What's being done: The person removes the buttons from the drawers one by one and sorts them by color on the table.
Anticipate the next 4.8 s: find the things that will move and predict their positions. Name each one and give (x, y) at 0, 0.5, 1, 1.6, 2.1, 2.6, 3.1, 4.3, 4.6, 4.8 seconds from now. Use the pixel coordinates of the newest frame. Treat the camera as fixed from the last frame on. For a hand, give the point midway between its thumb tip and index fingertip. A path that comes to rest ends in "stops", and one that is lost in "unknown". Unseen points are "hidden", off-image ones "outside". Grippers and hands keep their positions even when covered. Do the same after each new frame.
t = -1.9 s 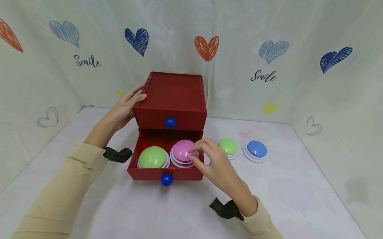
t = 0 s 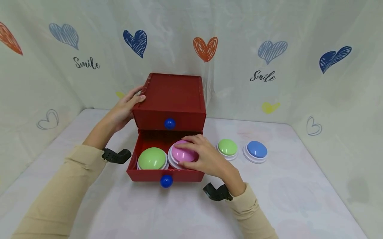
pink button with white base: (183, 153) (183, 148) (198, 144) (231, 134) (261, 133) (282, 138) (287, 144) (282, 150) stops
right hand: (176, 157) (177, 151) (192, 146) (227, 135) (259, 132) (282, 134) (287, 141) (283, 148) stops

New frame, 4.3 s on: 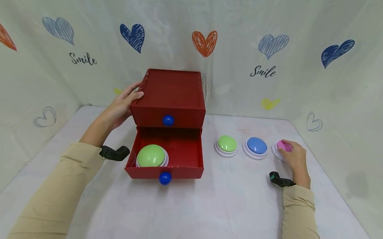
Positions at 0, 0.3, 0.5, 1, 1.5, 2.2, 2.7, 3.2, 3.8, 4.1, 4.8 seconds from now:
green button with white base: (151, 157) (151, 157) (151, 157) (151, 157) (151, 157) (151, 157) (151, 157) (151, 157) (151, 157) (151, 157) (156, 148)
right hand: (283, 145) (283, 145) (283, 145) (283, 136) (267, 125) (200, 145) (165, 155) (148, 159) (144, 161) (145, 159) (148, 150)

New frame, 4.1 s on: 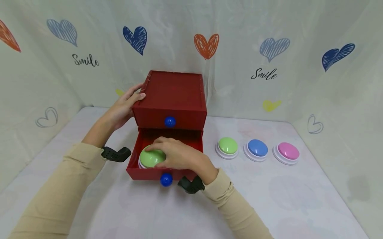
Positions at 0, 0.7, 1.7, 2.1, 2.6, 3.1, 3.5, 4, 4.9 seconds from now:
green button with white base: (153, 158) (157, 149) (205, 144) (226, 155) (233, 173) (232, 174) stops
right hand: (146, 160) (150, 151) (202, 146) (223, 156) (229, 173) (229, 176) (229, 176) (229, 176) (184, 191)

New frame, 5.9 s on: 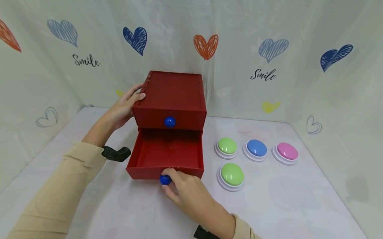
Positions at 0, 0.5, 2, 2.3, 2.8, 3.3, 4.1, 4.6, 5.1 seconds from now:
red drawer with blue knob: (167, 158) (166, 156) (167, 151) (167, 148) (169, 144) (170, 139) stops
right hand: (160, 184) (160, 180) (160, 171) (160, 164) (163, 153) (165, 143) (165, 140) (164, 143) (165, 157)

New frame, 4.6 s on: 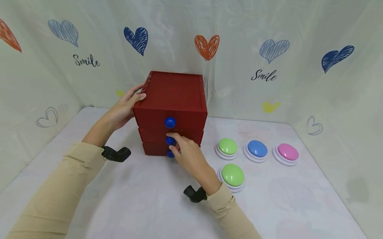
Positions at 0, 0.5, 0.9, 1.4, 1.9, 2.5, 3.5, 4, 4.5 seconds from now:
red drawer with blue knob: (168, 149) (168, 149) (170, 149) (171, 150) (171, 154) (170, 160) (170, 167) (169, 172) (169, 176)
right hand: (165, 143) (165, 158) (166, 155) (165, 156) (165, 163) (164, 173) (163, 187) (162, 198) (162, 208)

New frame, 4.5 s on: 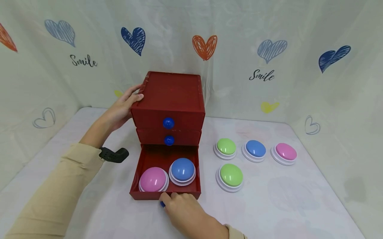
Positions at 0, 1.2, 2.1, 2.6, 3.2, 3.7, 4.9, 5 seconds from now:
right hand: (160, 209) (164, 202) (182, 174) (176, 175) (175, 177) (175, 177) (173, 172) (176, 171)

